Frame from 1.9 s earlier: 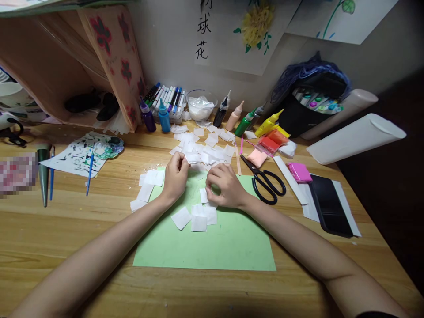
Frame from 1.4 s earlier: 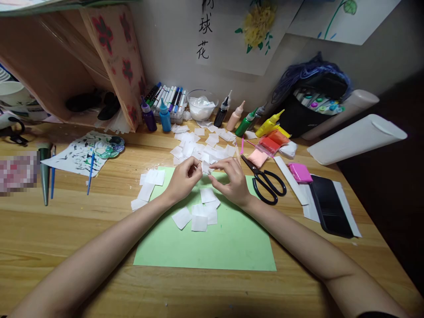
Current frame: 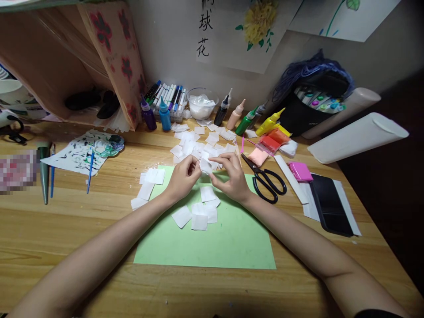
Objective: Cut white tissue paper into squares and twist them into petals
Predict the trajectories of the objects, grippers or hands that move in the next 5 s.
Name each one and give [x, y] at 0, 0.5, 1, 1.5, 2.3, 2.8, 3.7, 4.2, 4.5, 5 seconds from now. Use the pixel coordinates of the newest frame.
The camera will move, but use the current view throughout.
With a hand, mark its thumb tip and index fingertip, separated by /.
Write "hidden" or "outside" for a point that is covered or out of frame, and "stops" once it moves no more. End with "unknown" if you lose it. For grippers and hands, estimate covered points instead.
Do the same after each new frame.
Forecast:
white tissue square: [205, 165] [207, 168] [206, 168] [209, 166] [208, 170] [207, 171] [207, 169] [207, 171] [208, 169] [214, 161]
left hand: [200, 165]/[198, 170] [205, 165]/[203, 171] [203, 168]/[196, 176] [210, 171]/[206, 177] [205, 169]/[200, 166] [205, 172]/[202, 172] [205, 172]/[202, 174] [208, 174]/[206, 174] [205, 169]/[203, 174] [190, 156]/[193, 158]
right hand: [212, 174]/[210, 161] [215, 170]/[214, 171] [221, 164]/[221, 169] [216, 166]/[214, 171] [211, 168]/[212, 174] [210, 170]/[208, 174] [208, 173]/[209, 173] [208, 172]/[210, 174] [210, 172]/[212, 174] [221, 160]/[222, 159]

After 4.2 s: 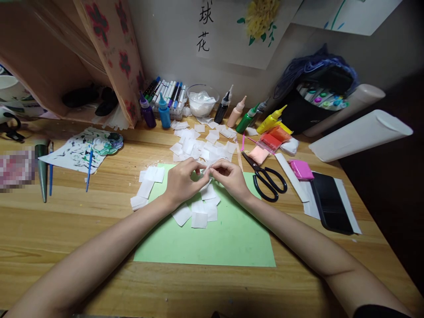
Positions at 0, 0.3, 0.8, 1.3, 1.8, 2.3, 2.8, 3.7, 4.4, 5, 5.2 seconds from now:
white tissue square: [207, 169] [208, 167] [214, 159] hidden hidden hidden hidden hidden hidden hidden hidden
white tissue square: [206, 182] [206, 182] [206, 182] [206, 182] [204, 180] [202, 180] [205, 173] [207, 171] [208, 168] [209, 165] [209, 162]
left hand: [209, 172]/[206, 172] [205, 167]/[203, 172] [190, 153]/[193, 156] [184, 156]/[185, 150] [199, 162]/[200, 171] [200, 163]/[202, 175] [202, 162]/[206, 166] [206, 166]/[205, 171] [205, 167]/[203, 171] [203, 166]/[202, 169] [198, 161]/[196, 164]
right hand: [209, 170]/[210, 172] [210, 170]/[212, 172] [221, 157]/[222, 157] [207, 183]/[207, 179] [211, 177]/[209, 178] [207, 180]/[208, 178] [210, 171]/[211, 169] [212, 168]/[214, 164] [211, 170]/[214, 170] [215, 169]/[215, 178] [220, 166]/[222, 179]

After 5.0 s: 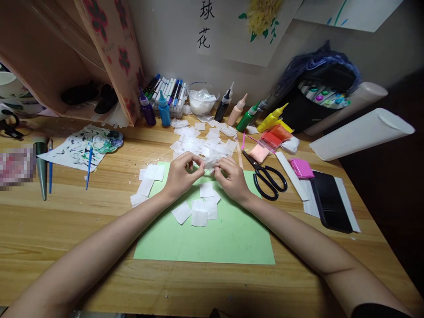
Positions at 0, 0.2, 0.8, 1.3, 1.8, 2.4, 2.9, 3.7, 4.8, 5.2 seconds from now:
left hand: [203, 165]/[202, 167] [198, 160]/[196, 163] [204, 165]/[202, 168] [209, 169]/[207, 165] [207, 169]/[205, 172] [208, 170]/[207, 172] [208, 171]/[209, 170] [194, 155]/[193, 158] [189, 153]/[187, 147] [209, 168]/[209, 164]

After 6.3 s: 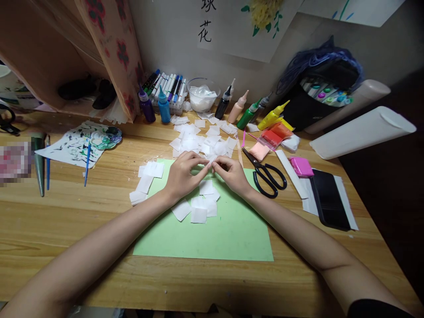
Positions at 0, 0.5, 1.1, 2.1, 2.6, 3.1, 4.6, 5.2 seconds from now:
white tissue square: [206, 187] [206, 187] [206, 187] [210, 169] [202, 172] [210, 170] [209, 162] [206, 165]
left hand: [210, 166]/[211, 164] [198, 155]/[199, 158] [177, 151]/[177, 137] [210, 173]/[206, 174] [197, 168]/[191, 175] [211, 164]/[209, 165] [208, 164]/[208, 161] [206, 167]/[203, 170]
right hand: [212, 163]/[212, 171] [214, 163]/[217, 173] [206, 181]/[207, 177] [211, 165]/[215, 167] [216, 161]/[219, 164] [212, 168]/[210, 169] [210, 162]/[211, 168] [206, 169]/[206, 170]

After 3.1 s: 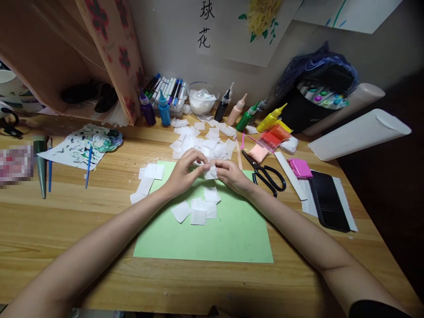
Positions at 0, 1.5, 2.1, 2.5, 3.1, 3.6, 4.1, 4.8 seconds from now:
white tissue square: [210, 171] [208, 164] [206, 167] [209, 163] [207, 162] [207, 164] stops
left hand: [210, 166]/[209, 166] [207, 166]/[208, 163] [206, 168]/[203, 172] [209, 168]/[208, 166] [204, 162]/[203, 158] [205, 168]/[201, 171] [206, 168]/[203, 172] [206, 169]/[205, 171]

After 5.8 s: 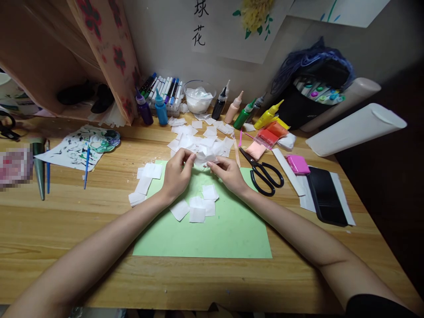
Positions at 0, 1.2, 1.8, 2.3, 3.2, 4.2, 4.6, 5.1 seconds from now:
thin white tissue square: hidden [200, 181] [200, 181] [200, 181] [200, 181] [200, 181] [197, 181] [202, 163]
left hand: [194, 155]/[193, 161] [202, 159]/[199, 164] [202, 160]/[197, 163] [204, 166]/[202, 167] [202, 166]/[200, 170] [185, 150]/[186, 153] [181, 151]/[181, 146] [199, 160]/[197, 165]
right hand: [208, 163]/[211, 172] [206, 164]/[207, 168] [204, 166]/[205, 173] [208, 161]/[208, 174] [205, 168]/[206, 176] [212, 158]/[215, 166] [201, 179]/[203, 176] [206, 165]/[206, 169]

